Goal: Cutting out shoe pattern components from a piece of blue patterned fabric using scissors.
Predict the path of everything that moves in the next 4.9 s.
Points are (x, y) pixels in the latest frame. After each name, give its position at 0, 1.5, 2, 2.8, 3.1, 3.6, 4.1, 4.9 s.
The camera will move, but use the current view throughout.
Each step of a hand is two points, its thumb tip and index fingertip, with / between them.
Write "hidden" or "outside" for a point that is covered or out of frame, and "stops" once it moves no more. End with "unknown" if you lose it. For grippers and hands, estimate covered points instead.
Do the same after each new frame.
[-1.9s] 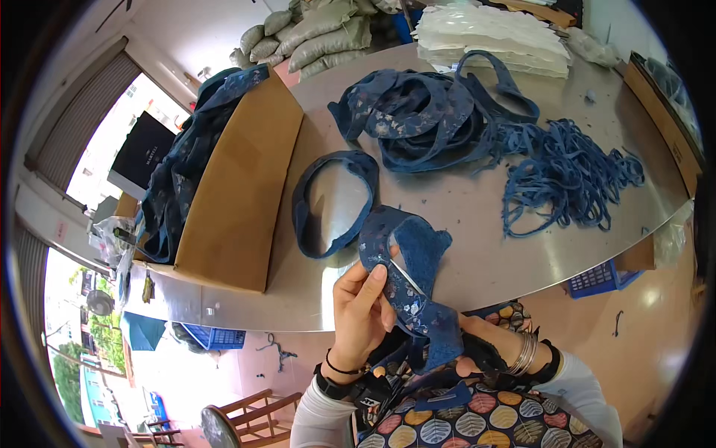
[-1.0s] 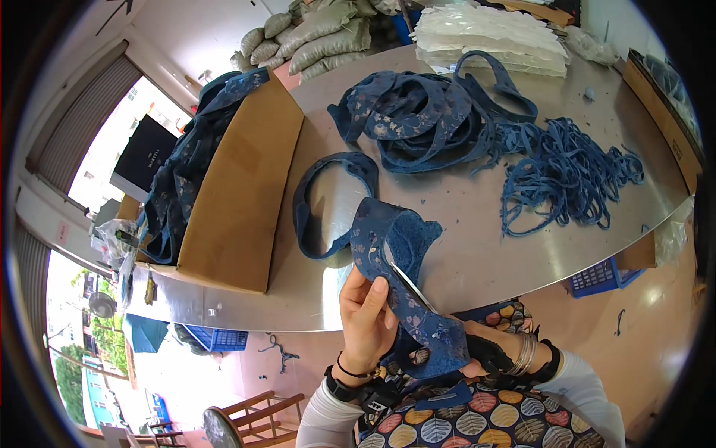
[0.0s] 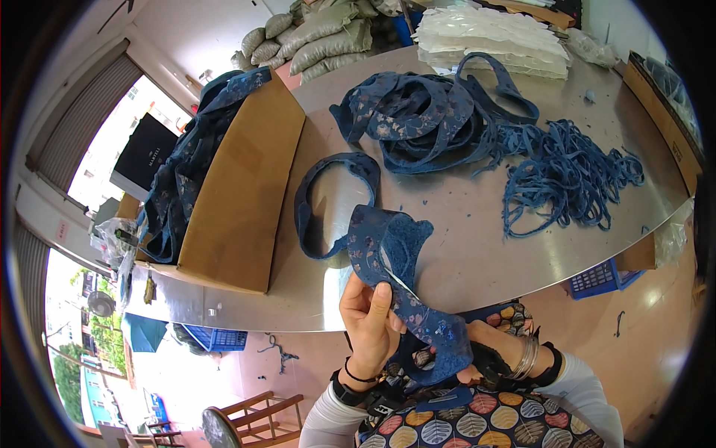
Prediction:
blue floral fabric shoe piece: (401, 291) (399, 302) (401, 305) (406, 301) (411, 303) (411, 299) (412, 296) (417, 292)
left hand: (383, 285)/(383, 260) (378, 291)/(376, 256) (376, 283)/(380, 267) (376, 279)/(381, 256) (368, 271)/(393, 266) (377, 282)/(380, 261) (378, 283)/(384, 261) (373, 275)/(385, 261)
right hand: (456, 390)/(433, 327) (472, 381)/(430, 336) (454, 379)/(443, 337) (448, 374)/(448, 331) (447, 374)/(437, 329) (460, 378)/(440, 350) (454, 378)/(435, 351) (445, 366)/(425, 335)

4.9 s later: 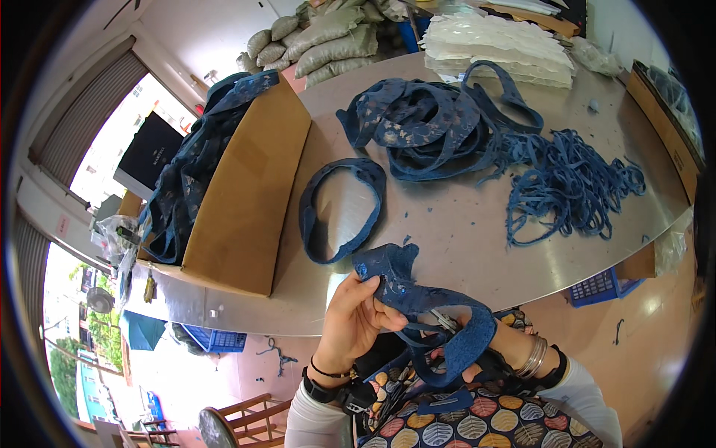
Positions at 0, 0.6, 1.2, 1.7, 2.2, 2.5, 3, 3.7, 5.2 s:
black-handled scissors: (445, 321) (442, 322) (443, 325) (448, 330) (435, 307) (436, 318) (433, 318) (428, 340) (419, 345)
blue floral fabric shoe piece: (420, 299) (419, 303) (420, 305) (427, 312) (416, 314) (417, 316) (416, 319) (402, 336) (396, 340)
left hand: (376, 282)/(388, 268) (385, 288)/(390, 271) (391, 293)/(395, 275) (398, 299)/(405, 282) (396, 306)/(381, 264) (398, 311)/(385, 269) (400, 314)/(387, 273) (380, 329)/(371, 289) (383, 328)/(333, 264)
right hand: (446, 371)/(427, 341) (458, 378)/(432, 345) (446, 373)/(416, 325) (450, 369)/(414, 319) (456, 376)/(430, 340) (466, 386)/(429, 338) (449, 378)/(418, 338) (468, 395)/(437, 379) (465, 393)/(418, 373)

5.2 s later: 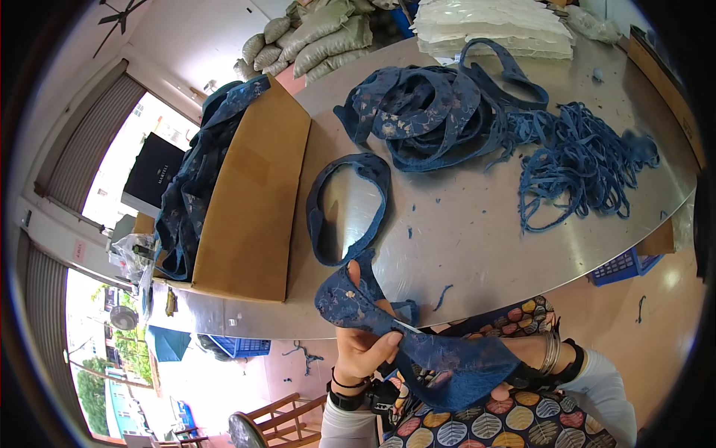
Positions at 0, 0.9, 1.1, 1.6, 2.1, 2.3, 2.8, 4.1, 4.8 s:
black-handled scissors: (439, 340) (440, 340) (437, 340) (437, 324) (435, 332) (436, 330) (439, 331) (442, 333) (483, 275)
blue floral fabric shoe piece: (409, 342) (413, 343) (412, 342) (408, 336) (408, 337) (411, 336) (415, 334) (419, 336) (419, 329)
left hand: (395, 331)/(341, 267) (379, 323)/(363, 275) (382, 323)/(362, 273) (367, 310)/(357, 271) (392, 323)/(368, 280) (398, 323)/(369, 276) (405, 322)/(372, 273) (405, 326)/(395, 293) (396, 311)/(358, 247)
right hand: (486, 389)/(439, 368) (471, 386)/(451, 364) (464, 390)/(448, 363) (472, 380)/(428, 363) (457, 382)/(430, 370) (457, 387)/(433, 364) (453, 377)/(434, 358) (457, 386)/(440, 350) (515, 314)/(462, 302)

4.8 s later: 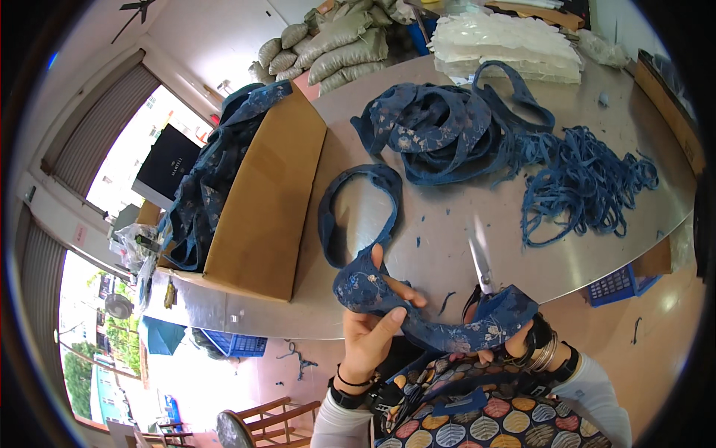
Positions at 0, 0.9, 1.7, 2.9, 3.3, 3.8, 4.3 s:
black-handled scissors: (486, 282) (554, 213) (461, 202) (520, 278) (524, 268) (508, 285) (504, 298)
blue floral fabric shoe piece: (425, 328) (407, 291) (412, 295) (450, 305) (443, 313) (427, 327) (363, 332)
left hand: (405, 310)/(371, 249) (378, 318)/(374, 296) (379, 319)/(373, 296) (425, 314)/(447, 300) (423, 307)/(433, 296) (406, 317)/(407, 295) (401, 346)/(399, 346)
right hand: (515, 319)/(464, 308) (528, 242)/(522, 235) (477, 226)/(483, 205) (501, 318)/(509, 305) (504, 314)/(509, 301) (486, 327)/(495, 308) (489, 354)/(497, 303)

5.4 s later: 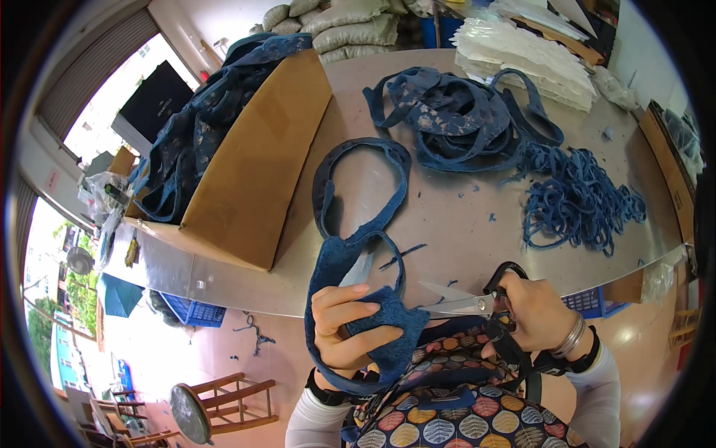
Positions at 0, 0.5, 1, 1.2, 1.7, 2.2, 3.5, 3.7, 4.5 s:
black-handled scissors: (483, 305) (469, 313) (478, 298) (470, 306) (470, 305) (477, 288) (531, 231) (529, 233) (538, 227)
blue floral fabric shoe piece: (367, 316) (364, 314) (363, 312) (358, 304) (361, 311) (356, 303) (442, 109) stops
blue fabric loop: (360, 190) (360, 190) (360, 190) (360, 190) (360, 190) (360, 190) (360, 190) (359, 191) (380, 250)
left hand: (399, 333)/(400, 330) (398, 330)/(397, 330) (394, 313)/(377, 312) (382, 304)/(371, 309) (393, 307)/(381, 317) (383, 296)/(369, 285) (419, 159)/(381, 167) (385, 217)/(368, 208) (351, 191)/(338, 197)
right hand: (484, 350)/(502, 297) (474, 350)/(495, 299) (473, 350)/(492, 298) (468, 348)/(489, 294) (474, 337)/(494, 289) (481, 314)/(501, 281) (518, 254)/(511, 253) (513, 257)/(508, 255) (526, 244)/(514, 249)

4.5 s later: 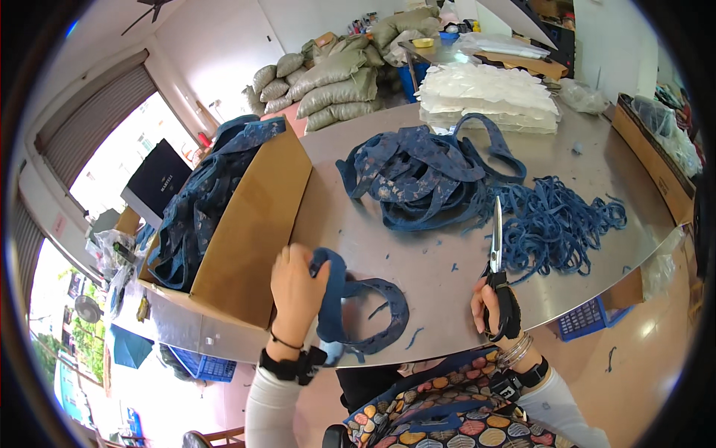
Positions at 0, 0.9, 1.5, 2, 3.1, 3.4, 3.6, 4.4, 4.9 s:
black-handled scissors: (496, 269) (495, 267) (499, 278) (499, 282) (435, 276) (435, 278) (439, 280) (436, 260) (475, 205)
blue floral fabric shoe piece: (405, 171) (405, 171) (401, 181) (401, 181) (382, 215) (383, 215) (384, 213) (385, 212) (406, 206)
left hand: (323, 262)/(314, 268) (396, 196)/(401, 201) (409, 200)/(407, 192) (407, 197)/(408, 193) (378, 248)/(380, 237) (382, 246)/(380, 234) (385, 246)/(381, 235) (387, 245)/(382, 228) (410, 266)/(413, 282)
right hand: (484, 287)/(476, 293) (486, 285)/(479, 293) (481, 303)/(477, 300) (481, 309)/(478, 303) (442, 299)/(439, 299) (443, 312)/(440, 302) (443, 318)/(444, 303) (445, 284)/(438, 296) (495, 206)/(465, 239)

